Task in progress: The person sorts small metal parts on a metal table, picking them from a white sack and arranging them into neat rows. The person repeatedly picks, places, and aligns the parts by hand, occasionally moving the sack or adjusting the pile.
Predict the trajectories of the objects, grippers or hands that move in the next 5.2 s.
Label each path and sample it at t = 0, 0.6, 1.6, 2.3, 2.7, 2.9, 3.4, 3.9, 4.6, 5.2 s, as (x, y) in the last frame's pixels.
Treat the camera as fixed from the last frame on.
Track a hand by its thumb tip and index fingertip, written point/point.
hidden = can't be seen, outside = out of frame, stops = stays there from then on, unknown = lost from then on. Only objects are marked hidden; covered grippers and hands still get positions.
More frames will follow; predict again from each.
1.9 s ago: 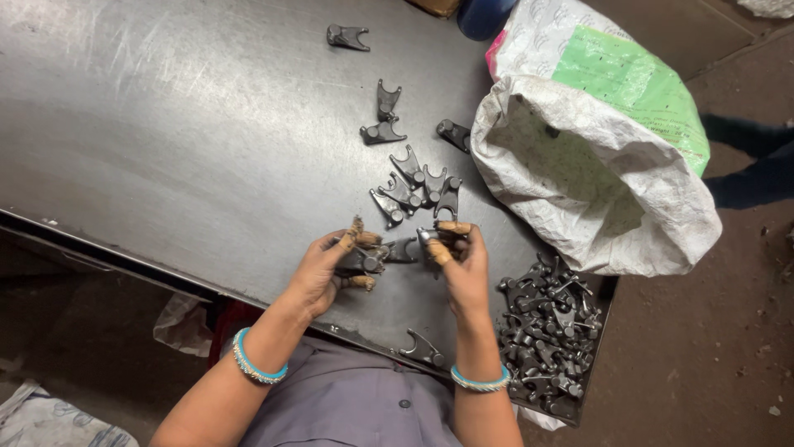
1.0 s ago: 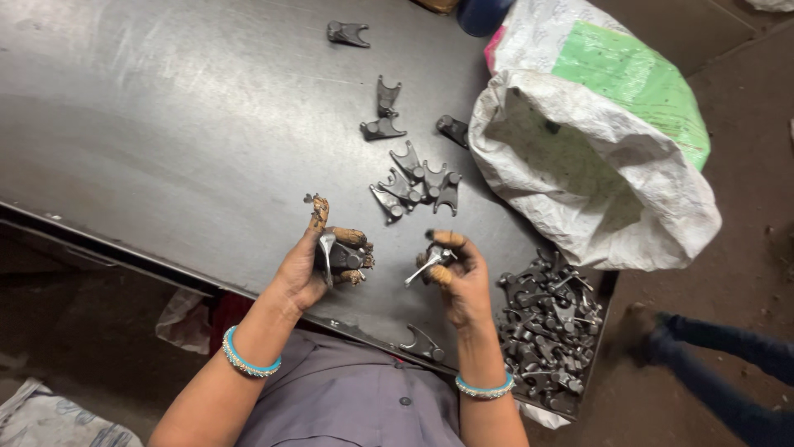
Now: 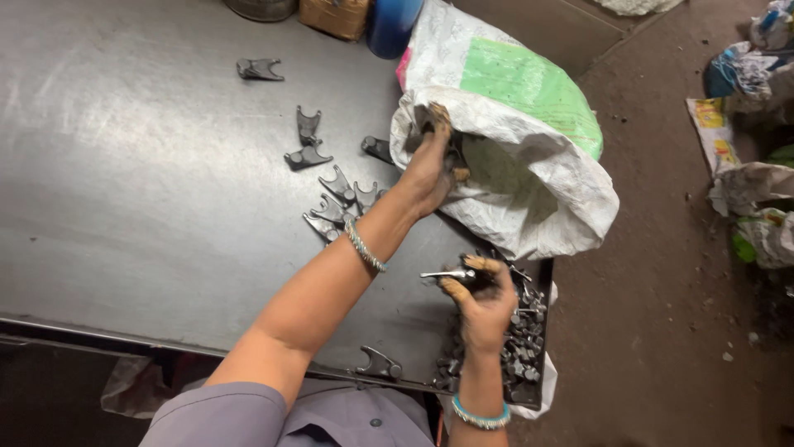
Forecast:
metal fork part: (452, 274) (503, 278) hidden hidden hidden hidden hidden hidden hidden hidden
metal fork part: (377, 149) (377, 149) (392, 239) (372, 271) (335, 273) (313, 272) (302, 283) (274, 282) (273, 324) (299, 318)
metal fork part: hidden hidden hidden hidden hidden hidden (389, 271) (402, 277) (662, 413) hidden
left hand: (443, 117)/(455, 117) (294, 99)/(252, 43) (334, 258)/(332, 226) (341, 268)/(346, 269) (327, 270)/(330, 261) (319, 267)/(320, 263) (318, 281)/(316, 274) (296, 279)/(292, 268) (297, 317)/(284, 299) (312, 314)/(299, 288)
right hand: (449, 282)/(474, 264) (480, 286)/(505, 270) (402, 261)/(419, 229) (394, 285)/(388, 276) (367, 268)/(363, 257) (366, 241)/(357, 216) (395, 289)/(422, 259) (407, 292)/(437, 267) (650, 409)/(674, 419) (471, 266)/(474, 252)

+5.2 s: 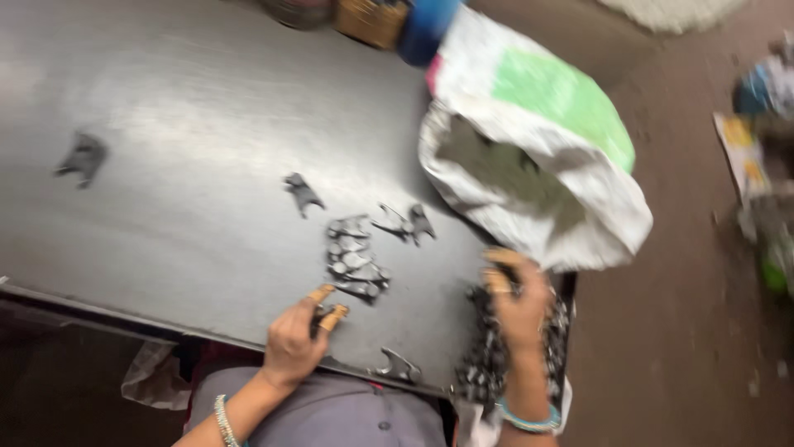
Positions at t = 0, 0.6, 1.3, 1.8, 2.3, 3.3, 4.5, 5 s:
white and green woven sack: (531, 149) (533, 132) (535, 150) stops
metal fork part: (323, 317) (338, 303) (328, 300) hidden hidden hidden hidden hidden
metal fork part: (421, 223) (421, 223) (420, 218) (418, 308) (416, 295) hidden hidden hidden
metal fork part: hidden hidden (413, 269) (413, 269) (413, 269) (437, 263) outside hidden
second handful of metal forks: hidden hidden hidden (369, 317) (376, 324) (352, 302) (351, 357) (367, 337)
left hand: (337, 313)/(326, 287) (342, 309)/(331, 295) (341, 302)/(329, 280) (378, 283)/(392, 291) (388, 288)/(399, 302) (357, 277)/(378, 287) (357, 333)/(375, 345) (376, 316)/(397, 331)
right hand: (495, 274)/(499, 260) (457, 134)/(455, 86) (417, 225)/(421, 201) (446, 310)/(462, 280) (444, 301)/(439, 287) (443, 274)/(455, 245) (589, 424)/(605, 428) (385, 239)/(416, 211)

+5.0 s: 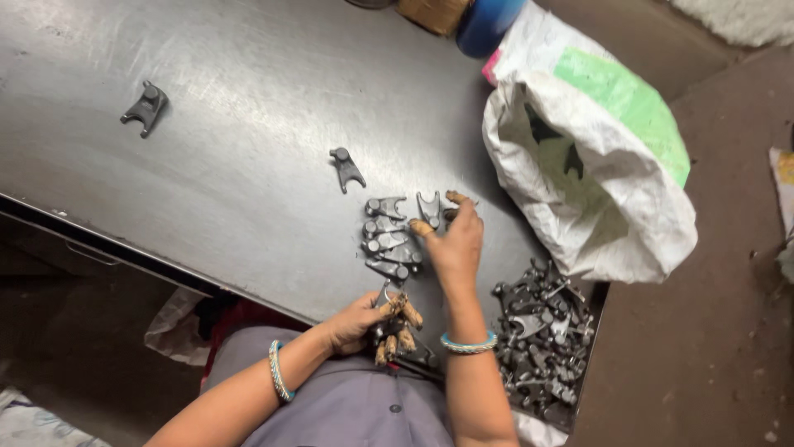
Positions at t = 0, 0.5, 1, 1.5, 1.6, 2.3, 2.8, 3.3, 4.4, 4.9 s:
white and green woven sack: (587, 155) (587, 155) (587, 155) (587, 155) (587, 155) (587, 155) (587, 155) (596, 139) (578, 136) (578, 136)
metal fork part: (431, 211) (474, 247) (386, 301) hidden hidden hidden hidden hidden hidden hidden
second handful of metal forks: (391, 318) (392, 318) (382, 310) (385, 312) (385, 311) (386, 312) (532, 172) hidden hidden hidden
metal fork part: (388, 268) (388, 268) (416, 275) (442, 281) (454, 283) (401, 296) hidden hidden hidden hidden
metal fork part: (145, 108) (145, 108) (145, 108) (145, 108) (145, 108) (145, 108) (145, 108) (145, 108) (145, 108) (277, 212)
metal fork part: hidden hidden hidden (405, 111) (405, 111) (405, 111) (405, 111) (405, 111) (405, 110) (433, 234)
metal fork part: hidden hidden hidden hidden hidden (42, 170) hidden hidden (50, 131) hidden
left hand: (403, 299)/(420, 316) (406, 298)/(424, 314) (387, 276)/(412, 281) (390, 290)/(413, 280) (391, 294)/(413, 282) (385, 285)/(412, 277) (539, 144)/(549, 153) (643, 87)/(618, 70) (170, 191)/(104, 107) (285, 219)/(296, 132)
right hand: (419, 225)/(454, 201) (481, 263)/(479, 248) (423, 276)/(424, 244) (466, 282)/(466, 269) (476, 284)/(471, 276) (433, 282)/(430, 278) (484, 273)/(484, 264) (503, 190)/(536, 165) (389, 125)/(408, 78) (440, 254)/(456, 220)

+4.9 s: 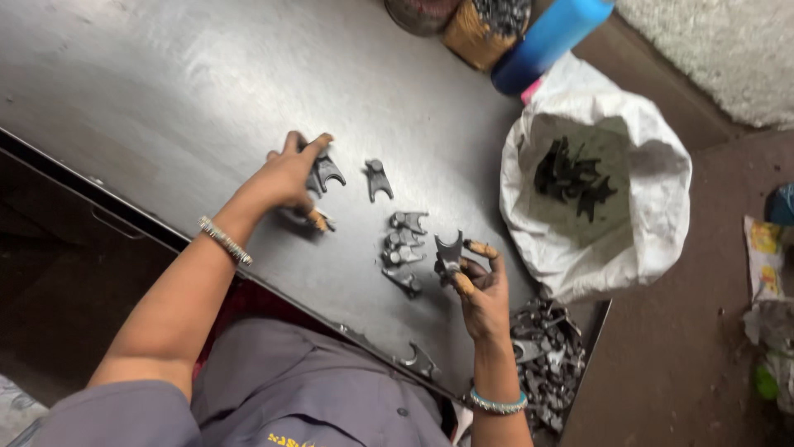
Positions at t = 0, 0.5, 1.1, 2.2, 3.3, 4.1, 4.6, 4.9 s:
white and green woven sack: (595, 184) (595, 184) (595, 184) (595, 184) (627, 172) (599, 179) stops
metal fork part: (377, 179) (377, 179) (450, 236) (434, 273) hidden hidden hidden hidden
metal fork part: (326, 170) (409, 189) stops
metal fork part: (448, 256) (459, 313) (392, 274) hidden hidden hidden hidden hidden
third handful of metal forks: hidden hidden hidden (411, 289) (390, 300) (387, 311) (386, 315) (392, 313)
metal fork part: hidden hidden hidden hidden (517, 170) (473, 230) (460, 277) (398, 310)
left hand: (309, 221)/(332, 140) (391, 263)/(402, 194) (397, 239)/(417, 252) (406, 253)/(424, 257) (392, 260)/(421, 271) (395, 277)/(421, 296) (394, 277)/(427, 286) (394, 281)/(420, 290)
right hand: (455, 275)/(472, 245) (482, 323)/(469, 318) (438, 245)/(460, 234) (464, 274)/(455, 271) (526, 210)/(546, 180) (455, 234)/(487, 211) (472, 287)/(471, 264) (437, 276)/(445, 255)

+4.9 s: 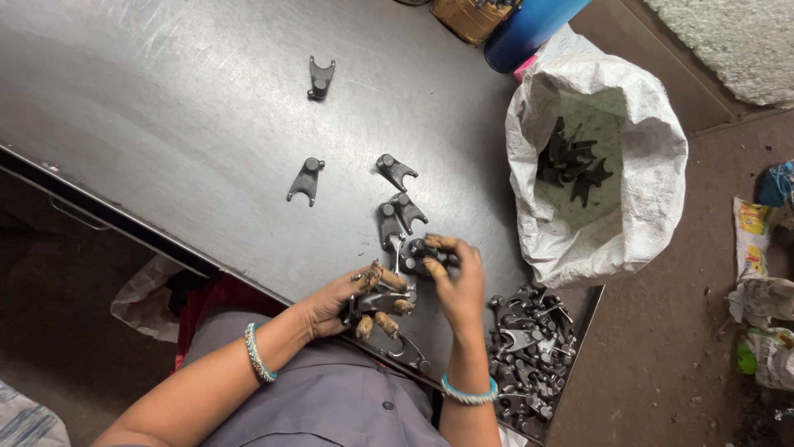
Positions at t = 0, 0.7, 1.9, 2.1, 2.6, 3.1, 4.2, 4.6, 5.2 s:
metal fork part: (320, 78) (320, 78) (323, 83) (325, 134) (391, 167) (402, 175) stops
metal fork part: (305, 180) (305, 180) (305, 180) (307, 180) (382, 203) (401, 220) stops
metal fork part: (408, 210) (408, 210) (405, 203) (420, 225) (477, 266) (446, 282) (363, 233) (346, 256) (382, 293)
metal fork part: (428, 252) (460, 271) hidden hidden hidden hidden hidden hidden hidden
metal fork part: hidden (419, 266) (419, 266) (419, 266) (419, 266) hidden (411, 263) (462, 275) (439, 278)
left hand: (377, 271)/(406, 280) (378, 269)/(405, 284) (351, 139)/(330, 78) (322, 203)/(332, 123) (381, 229)/(393, 152) (415, 278)/(414, 261) (346, 208)/(356, 206) (350, 216)/(367, 228) (413, 273)/(418, 269)
right hand: (424, 264)/(432, 242) (480, 272)/(473, 249) (394, 212)/(405, 186) (416, 234)/(422, 208) (465, 272)/(486, 256) (463, 300)/(477, 275) (403, 273)/(418, 247) (477, 269)/(481, 249) (456, 285)/(456, 262)

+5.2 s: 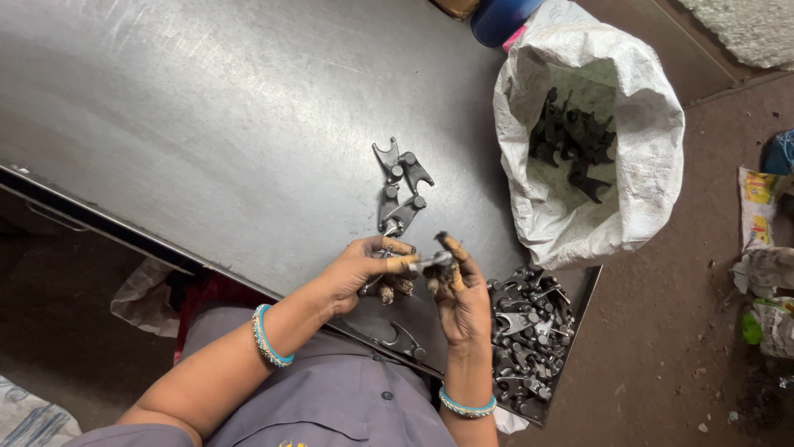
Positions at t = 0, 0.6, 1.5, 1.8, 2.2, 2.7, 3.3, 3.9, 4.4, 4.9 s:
metal fork part: (372, 279) (370, 283) (338, 233) (343, 235) (342, 234) (353, 284) (363, 244) (328, 242) (347, 280) (361, 277)
metal fork part: (431, 262) (416, 266) (404, 252) (412, 250) (435, 245) (441, 255) (567, 383) outside hidden hidden
left hand: (404, 258)/(410, 254) (399, 252)/(408, 258) (360, 233)/(354, 230) (367, 236)/(361, 233) (367, 238)/(362, 235) (377, 264)/(373, 263) (371, 252)/(366, 231) (348, 240)/(342, 243) (345, 285)/(349, 275) (353, 283)/(351, 274)
right hand: (449, 268)/(449, 245) (443, 269)/(433, 267) (456, 252)/(463, 239) (411, 260)/(430, 232) (415, 246)/(443, 233) (445, 266)/(472, 241) (540, 362)/(560, 359) outside (461, 196)/(470, 177) (518, 164)/(525, 133)

